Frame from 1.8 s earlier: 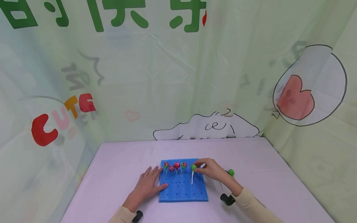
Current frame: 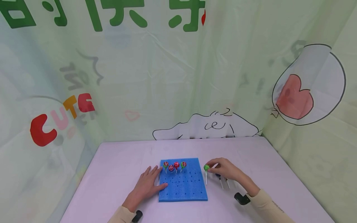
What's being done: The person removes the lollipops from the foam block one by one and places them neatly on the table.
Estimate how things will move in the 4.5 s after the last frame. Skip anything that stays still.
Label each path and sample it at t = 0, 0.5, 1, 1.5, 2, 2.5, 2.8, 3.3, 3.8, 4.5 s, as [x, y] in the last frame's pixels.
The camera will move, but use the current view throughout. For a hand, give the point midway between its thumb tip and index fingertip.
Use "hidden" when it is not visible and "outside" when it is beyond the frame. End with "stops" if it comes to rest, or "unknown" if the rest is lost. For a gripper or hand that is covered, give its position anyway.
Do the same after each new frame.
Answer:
green lollipop: [206, 169] [212, 169] [219, 168] [226, 167] [234, 168] [237, 172] stops
right hand: [214, 168] [219, 168] [227, 168] [235, 166] [242, 168] [245, 171] [246, 172] [244, 173] [244, 173] [243, 169]

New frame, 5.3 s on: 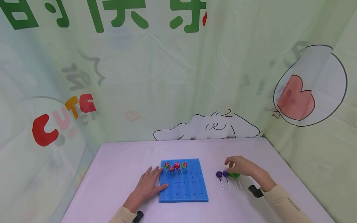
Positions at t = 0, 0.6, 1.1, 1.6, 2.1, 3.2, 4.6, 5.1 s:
green lollipop: [185, 166] [185, 166] [185, 166] [185, 166] [185, 166] [184, 166] [193, 167] [197, 168]
right hand: [233, 168] [224, 170] [216, 169] [206, 168] [196, 166] [192, 166] [201, 166] [204, 167]

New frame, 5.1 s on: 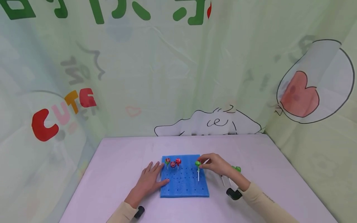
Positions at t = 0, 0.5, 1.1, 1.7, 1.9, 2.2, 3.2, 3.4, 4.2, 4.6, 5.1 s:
green lollipop: [198, 165] [203, 167] [208, 167] [213, 168] [214, 167] [216, 167] [225, 167] [226, 167] [235, 167] [238, 167] [245, 166]
right hand: [206, 164] [211, 165] [216, 166] [220, 167] [222, 167] [223, 166] [232, 166] [234, 165] [243, 165] [246, 165] [253, 166]

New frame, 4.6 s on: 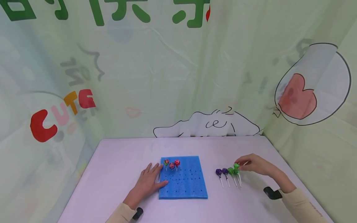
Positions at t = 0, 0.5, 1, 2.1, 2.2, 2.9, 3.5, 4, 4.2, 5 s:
green lollipop: [237, 168] [243, 168] [244, 172] stops
right hand: [244, 166] [251, 167] [251, 170] [249, 170] [249, 170] [247, 167] [237, 166] [228, 165] [224, 166] [209, 167]

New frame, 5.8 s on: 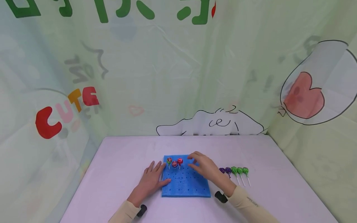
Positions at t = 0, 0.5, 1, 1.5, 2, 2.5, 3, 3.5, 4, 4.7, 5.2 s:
red lollipop: [180, 162] [180, 162] [180, 162] [181, 160] [183, 162] [189, 165] [195, 166] [200, 168] [206, 167] [214, 167] [219, 167]
right hand: [196, 162] [189, 161] [188, 161] [189, 159] [192, 160] [197, 165] [203, 166] [208, 167] [215, 166] [222, 167] [226, 166]

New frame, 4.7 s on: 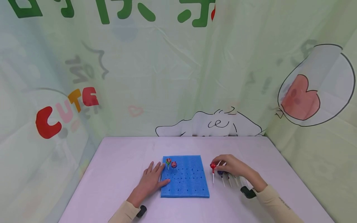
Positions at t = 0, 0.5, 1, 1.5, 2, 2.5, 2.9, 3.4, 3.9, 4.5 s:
red lollipop: [213, 167] [217, 168] [225, 166] [233, 165] [240, 165] [245, 166] [250, 167] [251, 171] stops
right hand: [221, 167] [225, 167] [233, 166] [240, 166] [248, 165] [252, 166] [257, 168] stops

